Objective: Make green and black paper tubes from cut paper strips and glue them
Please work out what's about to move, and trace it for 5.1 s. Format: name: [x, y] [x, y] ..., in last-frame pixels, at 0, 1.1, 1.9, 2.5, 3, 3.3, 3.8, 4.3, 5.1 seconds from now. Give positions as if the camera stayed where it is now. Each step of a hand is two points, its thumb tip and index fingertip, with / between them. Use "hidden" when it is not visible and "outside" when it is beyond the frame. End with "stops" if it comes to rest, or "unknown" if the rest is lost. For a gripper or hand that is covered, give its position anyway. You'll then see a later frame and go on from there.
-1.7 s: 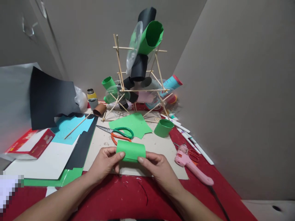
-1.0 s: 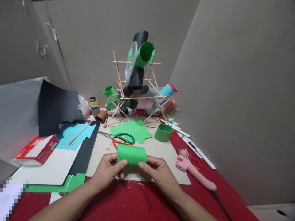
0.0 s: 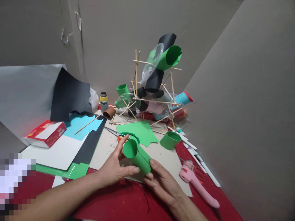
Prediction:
green paper tube: [137, 156] [147, 156] [143, 159] [141, 159] [141, 161] [145, 158] [143, 162] [142, 161] [139, 158]
left hand: [139, 170]/[129, 136] [129, 145]/[129, 152] [138, 161]/[131, 172] [132, 150]/[129, 163] [133, 155]/[130, 170] [137, 159]/[137, 165] [136, 159]/[129, 172] [138, 160]/[136, 171] [137, 158]/[137, 163]
right hand: [149, 161]/[149, 164] [156, 157]/[155, 160] [149, 160]/[148, 167] [147, 160]/[143, 164] [149, 158]/[145, 167] [152, 155]/[148, 162] [148, 161]/[146, 171] [147, 160]/[143, 169] [150, 159]/[145, 164]

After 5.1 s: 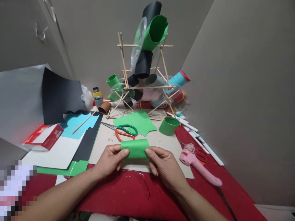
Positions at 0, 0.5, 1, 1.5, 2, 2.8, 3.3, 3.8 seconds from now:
green paper tube: [135, 149] [152, 149] [154, 148] [154, 148] [155, 147] [169, 129] [171, 128] [175, 128]
left hand: [130, 150]/[133, 155] [121, 138]/[123, 143] [123, 141]/[125, 145] [130, 151]/[132, 143] [158, 153]/[157, 152] [172, 131]/[164, 134] [176, 131]/[167, 131] [181, 132]/[168, 132]
right hand: [144, 149]/[141, 154] [155, 153]/[152, 153] [176, 151]/[173, 140] [173, 177]/[173, 190] [167, 178]/[174, 195] [169, 180]/[175, 194] [174, 184]/[186, 199] [174, 184]/[188, 200]

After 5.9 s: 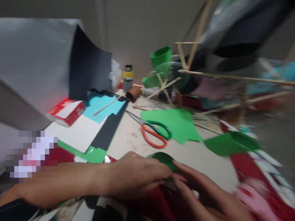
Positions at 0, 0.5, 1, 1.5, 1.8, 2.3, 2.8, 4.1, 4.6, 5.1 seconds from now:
green paper tube: [163, 162] [168, 193] [171, 194] [169, 193] [168, 190] [167, 186] [168, 191] [176, 195] [178, 199] [177, 197]
left hand: [165, 182]/[175, 182] [167, 186]/[170, 183] [167, 187]/[175, 187] [171, 187]/[176, 188] [170, 189]/[176, 190] [167, 184]/[176, 189] [170, 186]/[170, 185] [168, 187]/[169, 179] [169, 185]/[168, 191] [171, 194]/[178, 194]
right hand: [179, 183]/[175, 164] [183, 185]/[174, 170] [184, 185]/[174, 185] [180, 193]/[176, 192] [178, 189]/[175, 193] [180, 190]/[171, 192] [180, 190]/[176, 191] [192, 193]/[183, 193] [192, 196]/[182, 194] [194, 201]/[181, 205]

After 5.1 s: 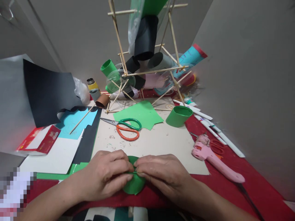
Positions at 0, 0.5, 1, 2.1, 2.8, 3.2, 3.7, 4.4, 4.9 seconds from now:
green paper tube: [134, 176] [134, 183] [133, 184] [128, 201] [128, 199] [130, 193] [131, 185] [129, 188] [129, 189]
left hand: [130, 176]/[136, 174] [131, 182]/[133, 180] [132, 188]/[135, 171] [132, 205]/[130, 186] [134, 198]/[131, 193] [135, 199]/[132, 196] [132, 191]/[132, 175] [133, 188]/[134, 195] [130, 185]/[130, 180]
right hand: [142, 173]/[137, 181] [140, 175]/[132, 175] [140, 178]/[138, 186] [138, 197]/[140, 199] [139, 195]/[142, 200] [139, 193]/[141, 204] [142, 183]/[143, 191] [137, 186]/[138, 191] [141, 184]/[138, 185]

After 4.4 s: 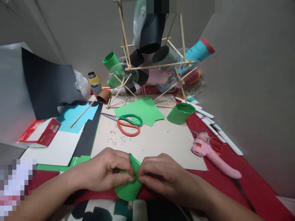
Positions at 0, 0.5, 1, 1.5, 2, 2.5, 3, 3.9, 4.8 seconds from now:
green paper tube: [130, 180] [130, 181] [131, 180] [131, 180] [132, 179] [132, 179] [136, 194] [130, 182] [138, 192]
left hand: [134, 180]/[135, 187] [131, 177]/[131, 173] [133, 178]/[133, 174] [134, 177]/[136, 179] [134, 177]/[137, 173] [134, 177]/[136, 179] [133, 193]/[123, 185] [135, 179]/[135, 185] [135, 186]/[130, 189]
right hand: [138, 178]/[138, 183] [142, 177]/[139, 178] [141, 176]/[140, 180] [140, 178]/[138, 181] [140, 175]/[139, 179] [140, 178]/[138, 181] [144, 184]/[142, 184] [139, 184]/[137, 182] [140, 186]/[140, 192]

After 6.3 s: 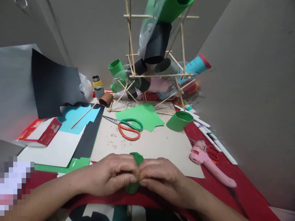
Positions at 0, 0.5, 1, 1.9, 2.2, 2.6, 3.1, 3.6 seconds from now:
green paper tube: [134, 175] [142, 152] [134, 140] [132, 140] [133, 148] [131, 144] [126, 138] [133, 149]
left hand: [138, 178]/[139, 189] [124, 135]/[124, 146] [124, 141]/[122, 146] [127, 143]/[130, 146] [129, 144]/[136, 147] [128, 141]/[134, 142] [121, 134]/[124, 132] [128, 142]/[130, 140]
right hand: [140, 183]/[137, 189] [155, 165]/[150, 165] [155, 156]/[152, 146] [146, 148]/[145, 146] [145, 152]/[147, 163] [144, 151]/[143, 154] [155, 143]/[148, 141] [147, 146]/[142, 149]

